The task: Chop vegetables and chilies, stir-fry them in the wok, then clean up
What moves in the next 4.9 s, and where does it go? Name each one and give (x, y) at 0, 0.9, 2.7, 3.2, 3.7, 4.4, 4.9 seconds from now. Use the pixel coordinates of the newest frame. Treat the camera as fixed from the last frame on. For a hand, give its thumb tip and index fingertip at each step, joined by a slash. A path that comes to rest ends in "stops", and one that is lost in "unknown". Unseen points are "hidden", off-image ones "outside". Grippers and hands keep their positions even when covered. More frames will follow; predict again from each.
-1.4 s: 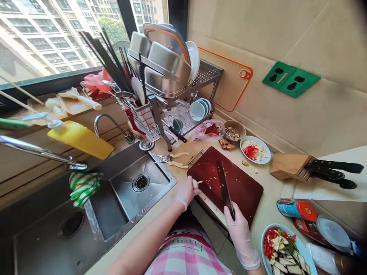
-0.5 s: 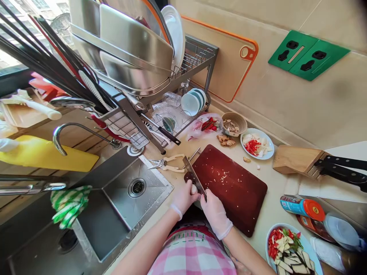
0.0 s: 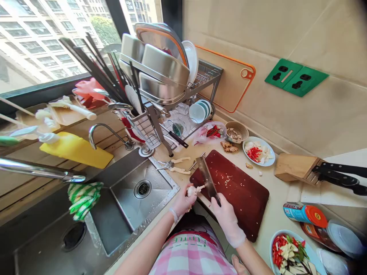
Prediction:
cleaver with black handle: (208, 180) (226, 216) (226, 216) (243, 183) (208, 177) (199, 175) (197, 181)
garlic bulbs: (192, 191) (145, 242) (189, 219) (201, 189) (201, 191) (200, 190) hidden
left hand: (198, 195)/(194, 186) (148, 248)/(149, 224) (193, 230)/(191, 216) (202, 193)/(197, 188) (202, 196)/(197, 191) (206, 193)/(197, 189) unknown
right hand: (214, 197)/(213, 197) (154, 218)/(160, 216) (205, 219)/(207, 211) (240, 202)/(240, 193) (218, 198)/(214, 196) (212, 195)/(211, 197) (209, 195)/(209, 196)

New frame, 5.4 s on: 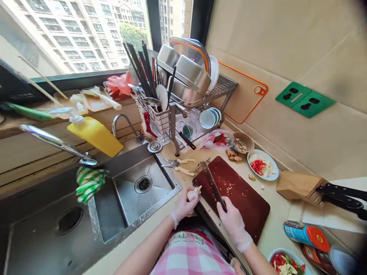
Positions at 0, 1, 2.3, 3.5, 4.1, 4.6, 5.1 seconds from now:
right hand: (220, 202)/(219, 200) outside unknown

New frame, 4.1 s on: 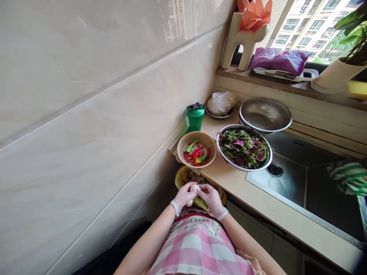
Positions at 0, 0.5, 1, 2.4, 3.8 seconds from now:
garlic bulbs: (194, 191) (196, 189) (195, 193) (197, 192) (200, 196)
left hand: (200, 191)/(198, 185) (201, 190)/(197, 186) (199, 197)/(196, 190) (200, 198)/(199, 192) (204, 200)/(204, 189)
right hand: (198, 191)/(197, 189) (202, 191)/(201, 191) (202, 195)/(203, 197) (201, 193)/(199, 193) (207, 194)/(205, 191)

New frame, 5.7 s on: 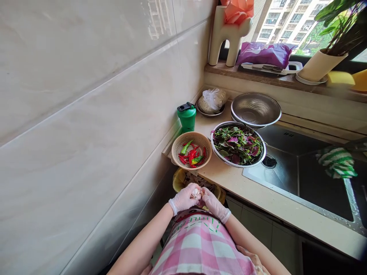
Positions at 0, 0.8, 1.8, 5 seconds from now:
garlic bulbs: (196, 194) (189, 192) (192, 201) outside
left hand: (199, 202)/(201, 192) (195, 199)/(196, 190) (197, 209)/(194, 204) outside
right hand: (198, 193)/(198, 194) (191, 196)/(194, 194) (195, 207)/(194, 203) unknown

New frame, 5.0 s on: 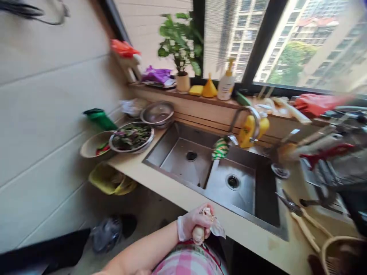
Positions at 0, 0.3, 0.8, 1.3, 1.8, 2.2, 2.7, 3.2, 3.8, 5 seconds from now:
garlic bulbs: (202, 228) (106, 227) (81, 203) (75, 191) (72, 184) (82, 178) (84, 177) (77, 176) (77, 176) (75, 180)
left hand: (210, 225)/(210, 214) (112, 215)/(119, 209) (76, 189)/(88, 190) (66, 177)/(79, 179) (71, 170)/(79, 174) (84, 165)/(90, 171) (82, 164)/(89, 170) (82, 163)/(88, 169) (77, 165)/(83, 170) (77, 170)/(85, 172)

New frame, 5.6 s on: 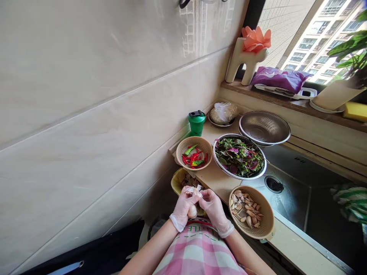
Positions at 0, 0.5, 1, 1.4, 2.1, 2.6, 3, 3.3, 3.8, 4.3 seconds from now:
garlic bulbs: (193, 205) (190, 204) (192, 212) (196, 210) (191, 209) (193, 214) (195, 210) (195, 206) (195, 211) (194, 214)
left hand: (200, 195)/(194, 193) (192, 191)/(193, 193) (196, 195)/(200, 193) (198, 191)/(203, 190) (196, 190)/(201, 193) (199, 192)/(202, 195) (197, 188)/(202, 190) (196, 185)/(202, 194) (197, 190)/(199, 196) (195, 189)/(196, 201)
right hand: (198, 196)/(200, 195) (201, 196)/(200, 195) (196, 197)/(195, 200) (201, 196)/(199, 197) (200, 195)/(198, 192) (196, 199)/(196, 201) (203, 194)/(200, 196) (240, 200)/(239, 199) (197, 193)/(199, 198) (197, 196)/(194, 204)

